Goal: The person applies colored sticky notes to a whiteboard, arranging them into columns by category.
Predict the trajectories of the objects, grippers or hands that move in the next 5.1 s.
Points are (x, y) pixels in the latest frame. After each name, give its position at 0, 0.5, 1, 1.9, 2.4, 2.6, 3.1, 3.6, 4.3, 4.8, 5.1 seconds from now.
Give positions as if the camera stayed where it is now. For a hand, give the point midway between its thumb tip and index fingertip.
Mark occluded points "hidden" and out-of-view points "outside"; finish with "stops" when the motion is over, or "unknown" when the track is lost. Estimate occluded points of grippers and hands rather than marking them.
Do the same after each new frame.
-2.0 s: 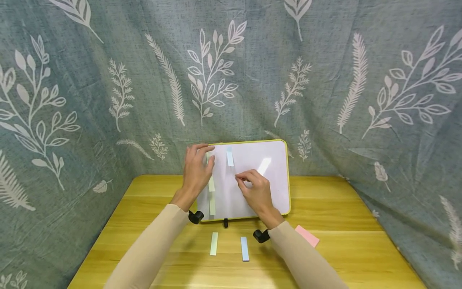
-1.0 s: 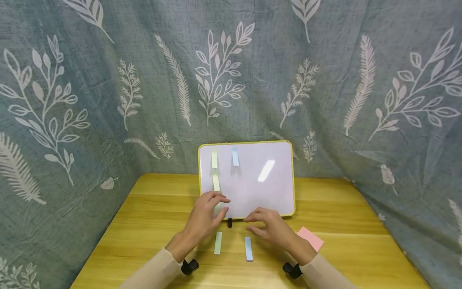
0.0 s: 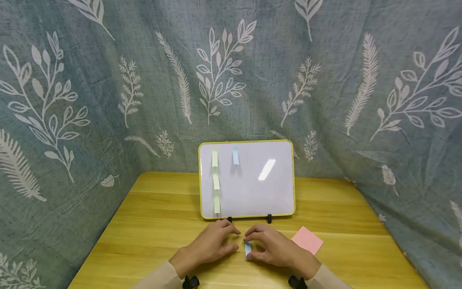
light blue sticky note strip: (248, 250) (248, 250) (247, 248) (248, 244) (248, 241) (248, 238) (249, 232) (252, 228) (257, 211) (255, 197) (255, 190)
left hand: (244, 236) (245, 241) (247, 243) (251, 243) stops
right hand: (250, 245) (250, 249) (251, 248) (250, 237) (252, 235) (253, 231) (255, 223) (258, 218) (265, 206) (263, 197) (263, 194)

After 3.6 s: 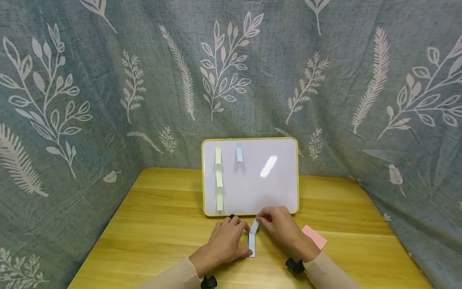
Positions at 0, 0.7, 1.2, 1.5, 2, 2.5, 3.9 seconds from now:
light blue sticky note strip: (255, 226) (261, 210) (258, 195) (258, 189) (254, 182) (247, 177) (240, 171)
left hand: (255, 239) (256, 239) (256, 241) (256, 241) (255, 238) (248, 214) (231, 164)
right hand: (261, 217) (269, 204) (267, 196) (267, 192) (262, 187) (254, 183) (245, 177)

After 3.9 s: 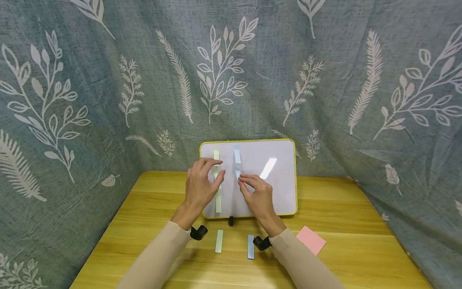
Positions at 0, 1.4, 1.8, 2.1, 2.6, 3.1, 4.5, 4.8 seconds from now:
left hand: (229, 166) (242, 156) (243, 156) (243, 156) (242, 155) (242, 153) (238, 153) (236, 155)
right hand: (244, 178) (243, 182) (243, 182) (243, 182) (243, 183) (242, 184) (244, 188) (244, 190)

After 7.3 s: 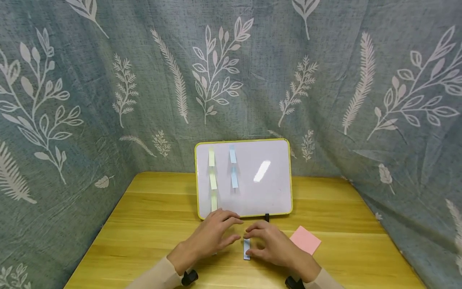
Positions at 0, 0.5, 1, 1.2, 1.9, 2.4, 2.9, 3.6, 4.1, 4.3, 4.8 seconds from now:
light blue sticky note strip: (246, 248) (246, 248) (246, 248) (246, 248) (247, 245) (247, 243) (247, 240) (248, 235) (249, 231) (250, 229) (252, 224)
left hand: (246, 227) (245, 233) (245, 240) (246, 241) (249, 242) stops
right hand: (250, 242) (249, 247) (248, 247) (249, 247) (252, 242) (250, 236) (251, 233) (254, 225) (254, 220) (256, 218) (258, 212)

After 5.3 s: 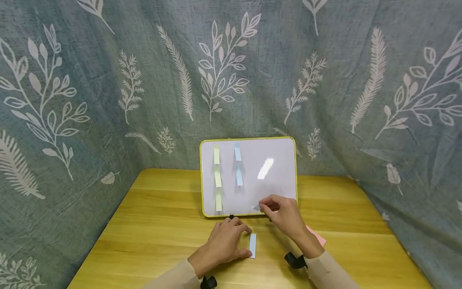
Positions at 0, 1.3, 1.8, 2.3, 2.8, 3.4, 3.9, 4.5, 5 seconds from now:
light blue sticky note strip: (257, 207) (246, 200) (244, 198) stops
left hand: (256, 240) (253, 235) (246, 215) (239, 196) (240, 187) (243, 187) (243, 189) (243, 205) (244, 207)
right hand: (264, 203) (255, 202) (253, 202) (250, 199) (248, 198) (248, 199) stops

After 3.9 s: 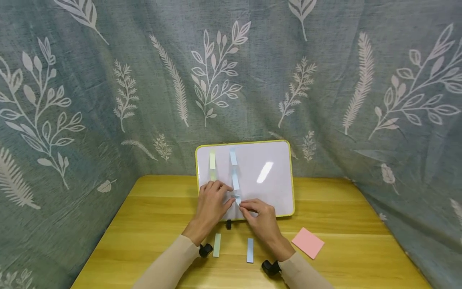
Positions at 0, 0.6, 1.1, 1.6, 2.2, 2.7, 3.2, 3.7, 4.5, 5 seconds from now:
left hand: (239, 193) (240, 209) (241, 211) (241, 208) (241, 209) (241, 211) (242, 208) (241, 211) (239, 218) (243, 226)
right hand: (245, 204) (245, 205) (245, 207) (244, 207) (244, 206) (244, 207) (244, 208) (244, 208) (256, 211) (283, 225)

